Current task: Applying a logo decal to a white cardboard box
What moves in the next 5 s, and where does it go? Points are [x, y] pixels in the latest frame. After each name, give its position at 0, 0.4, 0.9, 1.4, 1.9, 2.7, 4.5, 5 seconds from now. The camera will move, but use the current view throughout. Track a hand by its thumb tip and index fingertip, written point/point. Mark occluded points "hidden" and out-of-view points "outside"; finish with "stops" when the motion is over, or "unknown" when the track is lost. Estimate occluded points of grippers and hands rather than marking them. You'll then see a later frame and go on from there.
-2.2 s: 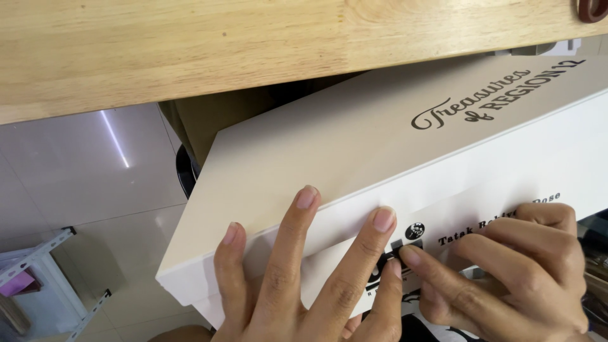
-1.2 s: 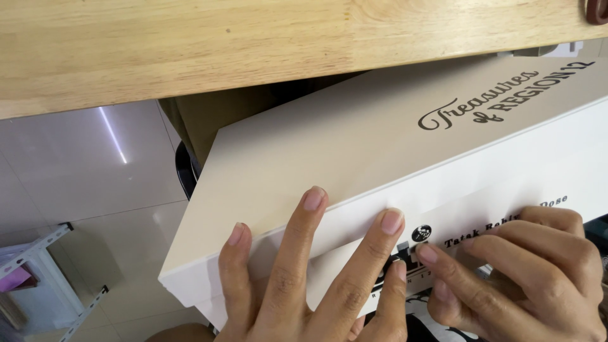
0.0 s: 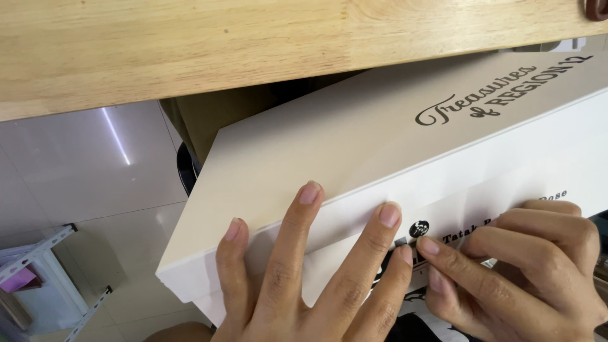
white cardboard box with black logo: [389, 173] [393, 175] [392, 173] [396, 174] [419, 175] [437, 212] [410, 207] [400, 216]
left hand: [400, 253]/[402, 242] [405, 249]/[413, 235] [397, 243]/[401, 218] [401, 244]/[408, 223] [417, 251]/[421, 236] [416, 305]/[430, 269] [407, 280]/[405, 267] [406, 288]/[387, 270]
right hand: [429, 258]/[422, 239] [415, 226]/[427, 236] [455, 224]/[462, 228] [467, 222]/[474, 227] outside [444, 279]/[449, 282] unknown

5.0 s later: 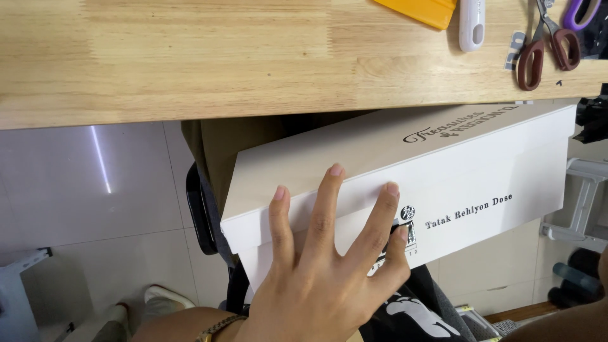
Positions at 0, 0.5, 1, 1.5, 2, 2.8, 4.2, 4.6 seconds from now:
white cardboard box with black logo: [401, 182] [396, 192] [387, 193] [408, 200] [414, 250] [437, 263] [392, 206] [390, 206]
left hand: [405, 233]/[393, 218] [385, 242]/[373, 252] [385, 251]/[373, 253] outside/[350, 283] [309, 338]/outside outside [261, 288]/[269, 247] [257, 286]/[266, 259]

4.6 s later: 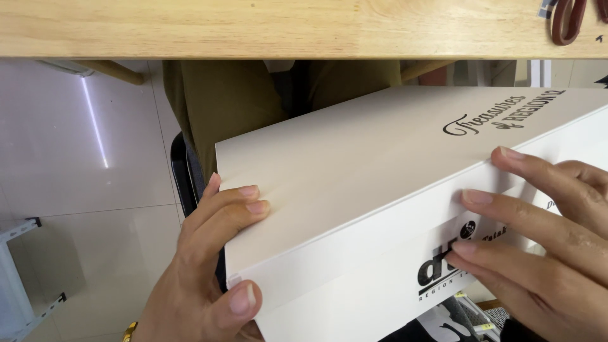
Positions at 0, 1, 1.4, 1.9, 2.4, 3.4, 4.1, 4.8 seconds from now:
white cardboard box with black logo: [409, 207] [400, 204] [402, 208] [404, 212] [402, 217] [399, 257] [434, 275] [442, 276]
left hand: [243, 295]/[253, 269] [258, 289]/[256, 216] [268, 295]/[262, 219] [275, 295]/[274, 286] [286, 305]/[279, 306] [366, 339]/[331, 334] [369, 329]/outside outside
right hand: [457, 249]/[459, 245] [444, 252]/[449, 257] [459, 256]/[467, 261] [456, 253]/[463, 252] [481, 249]/[473, 253] [472, 269]/[473, 257] [499, 288]/[491, 284] [506, 255]/[502, 259]

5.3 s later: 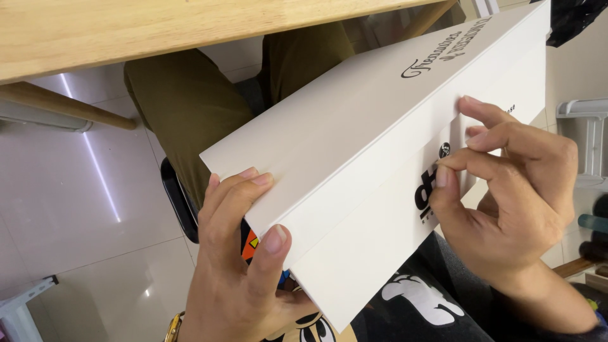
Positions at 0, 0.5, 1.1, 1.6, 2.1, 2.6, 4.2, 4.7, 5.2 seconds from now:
white cardboard box with black logo: [375, 161] [378, 163] [378, 163] [377, 163] [376, 163] [376, 164] [380, 174] [388, 177] [404, 176]
left hand: [353, 263]/[280, 233] [352, 263]/[280, 233] [353, 263]/[278, 233] [354, 266]/[277, 232] [353, 263]/[275, 229] [356, 268]/[272, 232] [297, 266]/[265, 253] [305, 267]/[268, 250] [309, 268]/[272, 252]
right hand: [457, 154]/[449, 157] [460, 157]/[448, 161] [462, 156]/[451, 158] [467, 159]/[453, 162] [471, 157]/[457, 162] [477, 157]/[464, 158] unknown

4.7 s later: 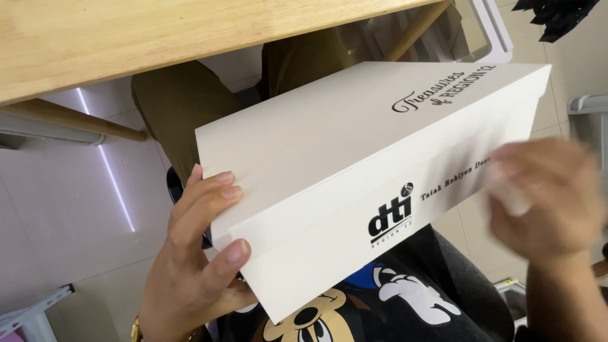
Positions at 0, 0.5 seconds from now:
white cardboard box with black logo: [366, 176] [383, 175]
right hand: [503, 184]/[501, 161] [402, 262]/[399, 207]

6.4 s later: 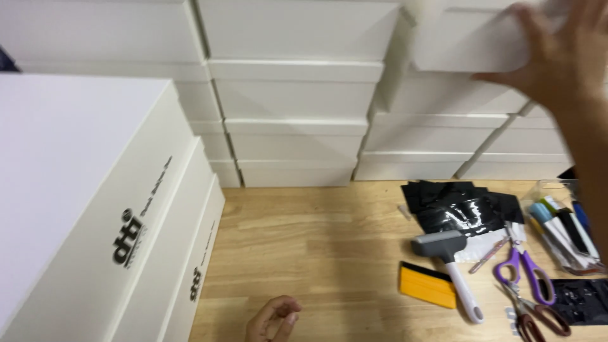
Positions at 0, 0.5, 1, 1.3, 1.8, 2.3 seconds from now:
white cardboard box with black logo: hidden [549, 4] outside [525, 11] [514, 25] hidden
left hand: [296, 311]/[296, 300] [446, 133]/[433, 107] [443, 51]/[417, 32] [439, 53]/[417, 33] [434, 50]/[411, 37] [439, 87]/[406, 71]

